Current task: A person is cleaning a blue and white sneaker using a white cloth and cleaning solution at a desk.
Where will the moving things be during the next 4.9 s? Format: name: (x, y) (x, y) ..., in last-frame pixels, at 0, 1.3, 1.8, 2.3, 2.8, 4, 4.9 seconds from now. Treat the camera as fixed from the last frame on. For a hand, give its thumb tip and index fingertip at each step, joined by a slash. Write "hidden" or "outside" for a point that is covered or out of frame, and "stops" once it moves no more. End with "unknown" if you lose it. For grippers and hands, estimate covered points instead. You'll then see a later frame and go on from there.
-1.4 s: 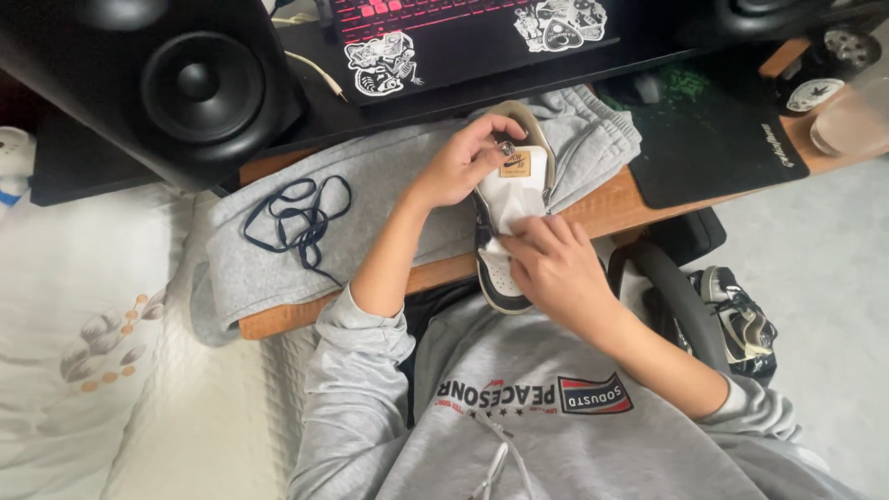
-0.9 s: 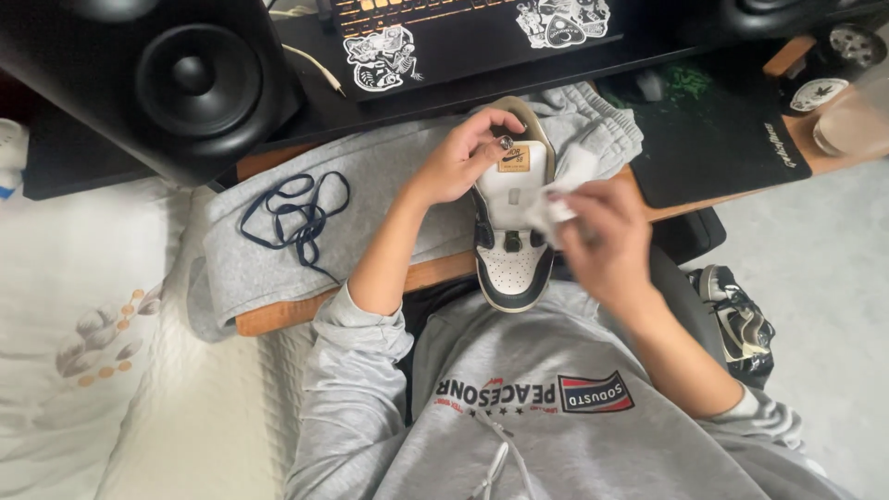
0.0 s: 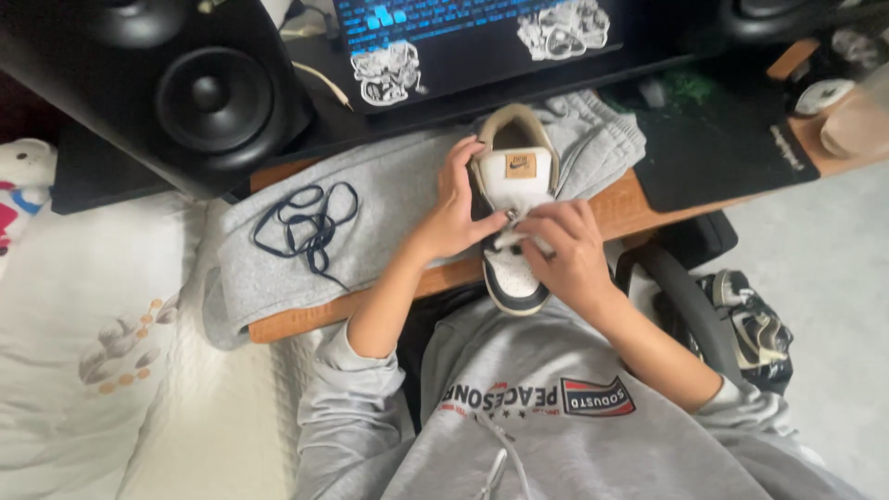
white cloth: (514, 233) (504, 226) (505, 226) (507, 218) (488, 209) (504, 212) (560, 180)
left hand: (509, 219)/(482, 148) (477, 247)/(484, 142) (475, 244)/(486, 140) (477, 245)/(491, 143) (471, 240)/(485, 151) (474, 241)/(493, 163) (480, 242)/(484, 165)
right hand: (525, 236)/(516, 227) (499, 248)/(496, 242) (493, 257)/(499, 254) (496, 254)/(503, 249) (488, 241)/(482, 234) (494, 244)/(499, 245) (564, 210)/(550, 198)

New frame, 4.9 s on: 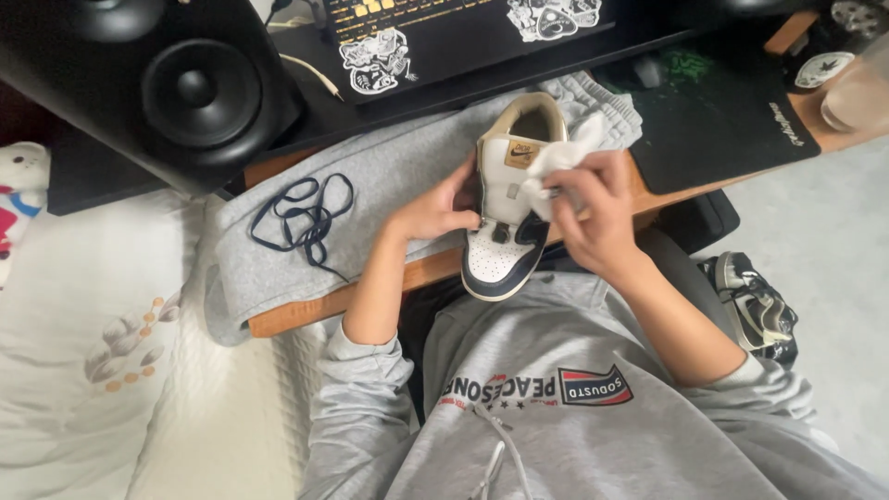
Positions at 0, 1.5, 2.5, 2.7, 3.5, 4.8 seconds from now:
blue and white sneaker: (511, 197) (570, 192) (521, 182) (527, 180) (532, 180) (577, 171)
white cloth: (558, 164) (618, 139) (586, 161) (631, 139) (584, 175) (551, 208)
left hand: (481, 230)/(482, 153) (559, 185)/(536, 127) (510, 163)/(477, 130) (510, 163)/(476, 127) (527, 156)/(503, 108) (532, 187)/(518, 217)
right hand: (563, 195)/(549, 183) (613, 192)/(601, 179) (588, 176)/(580, 175) (652, 133)/(643, 135) (596, 175)/(588, 172) (572, 239)/(552, 239)

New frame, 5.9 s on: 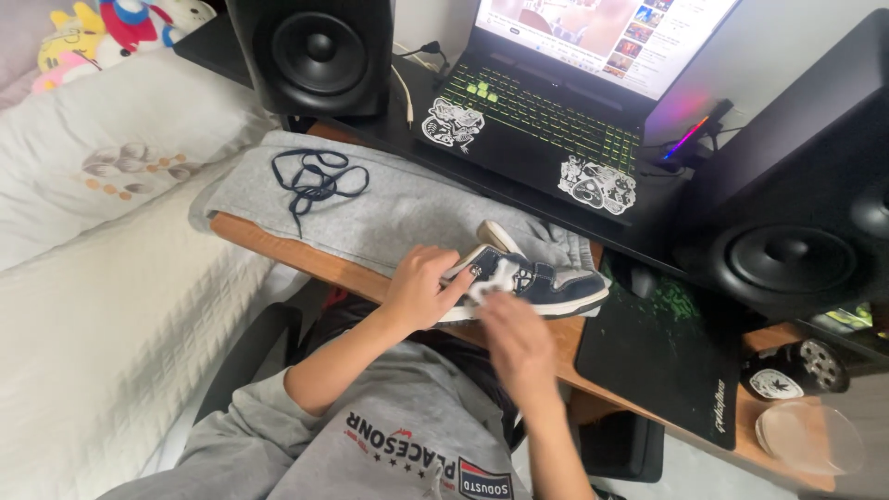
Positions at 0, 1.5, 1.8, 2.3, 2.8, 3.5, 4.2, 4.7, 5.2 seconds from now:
blue and white sneaker: (517, 282) (504, 283) (496, 286) stops
white cloth: (495, 282) (573, 300) (559, 301) (552, 293) (559, 294) (589, 287) (539, 287) (578, 285) (576, 284)
left hand: (474, 270)/(447, 283) (481, 310)/(452, 306) (470, 304)/(457, 307) (465, 321)/(447, 312) (469, 319)/(443, 308) stops
right hand: (485, 318)/(474, 309) (586, 334)/(575, 325) (570, 340)/(567, 324) (571, 313)/(563, 299) (577, 310)/(567, 293) (604, 309)/(598, 288) (540, 297)/(543, 269) (591, 294)/(589, 276) (589, 287)/(585, 271)

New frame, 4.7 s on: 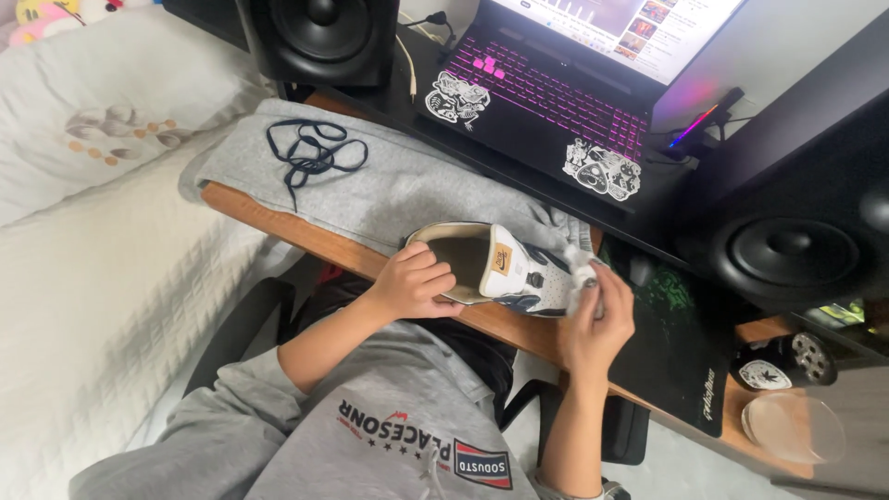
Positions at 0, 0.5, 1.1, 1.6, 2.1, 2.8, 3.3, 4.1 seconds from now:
white cloth: (581, 274) (578, 272) (559, 276) (548, 265) (597, 271) (567, 277) (545, 260) (548, 262)
left hand: (468, 294)/(438, 289) (471, 298)/(440, 290) (470, 295)/(441, 290) (471, 295)/(440, 289) (471, 296)/(440, 291) (535, 265)/(496, 255) (506, 279)/(503, 264) (511, 283)/(492, 267)
right hand: (594, 283)/(593, 265) (592, 275)/(588, 259) (574, 274)/(569, 253) (560, 268)/(554, 253) (615, 280)/(613, 260) (578, 272)/(581, 260) (542, 274)/(539, 267) (545, 281)/(540, 268)

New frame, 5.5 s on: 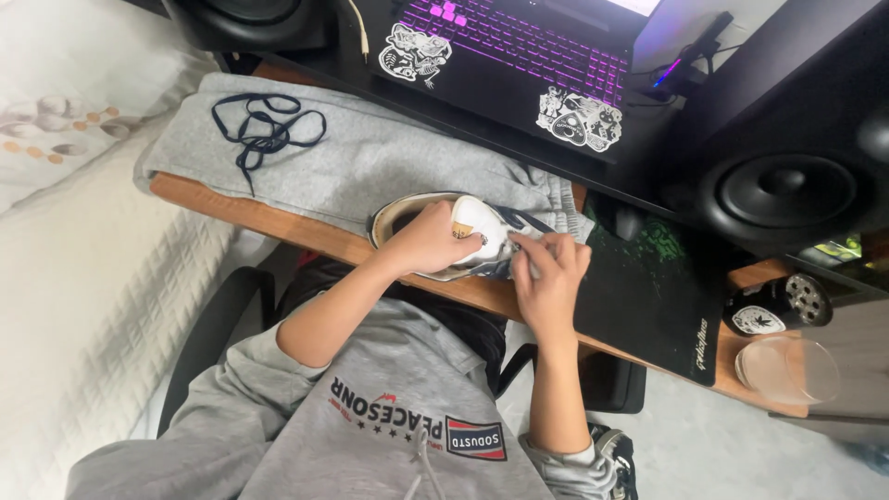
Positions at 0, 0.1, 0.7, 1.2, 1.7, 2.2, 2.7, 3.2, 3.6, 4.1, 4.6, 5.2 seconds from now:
left hand: (483, 245)/(463, 231) (484, 244)/(463, 229) (484, 246)/(465, 234) (489, 246)/(459, 231) (483, 244)/(462, 231) (485, 243)/(464, 231) (489, 243)/(464, 234) (494, 223)/(462, 239) stops
right hand: (523, 251)/(512, 242) (519, 251)/(510, 240) (524, 256)/(511, 242) (523, 257)/(509, 240) (522, 256)/(511, 238) (524, 256)/(513, 239) (524, 256)/(514, 237) (521, 256)/(513, 240) (531, 257)/(520, 244) (541, 258)/(529, 244) (536, 259)/(526, 242) (533, 259)/(525, 242)

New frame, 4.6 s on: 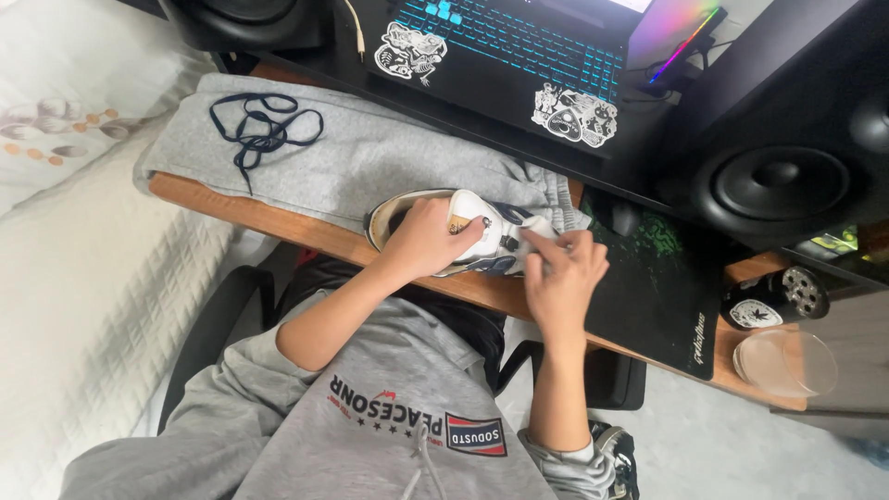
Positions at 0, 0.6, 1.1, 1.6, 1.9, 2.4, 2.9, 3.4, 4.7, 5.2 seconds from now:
white cloth: (536, 235) (536, 233) (536, 236) (531, 233) (534, 238) (510, 259) (517, 249) (520, 248) (528, 244) (545, 228)
left hand: (490, 220)/(461, 237) (491, 221)/(461, 236) (492, 221)/(461, 237) (490, 220)/(460, 237) (491, 241)/(464, 235) (496, 253)/(464, 235) (491, 236)/(462, 242) stops
right hand: (535, 256)/(525, 239) (532, 256)/(524, 239) (539, 258)/(525, 242) (529, 257)/(516, 239) (545, 260)/(532, 236) (501, 282)/(496, 251) (518, 270)/(511, 258) (519, 256)/(513, 254) (540, 253)/(532, 247) (544, 243)/(547, 215)

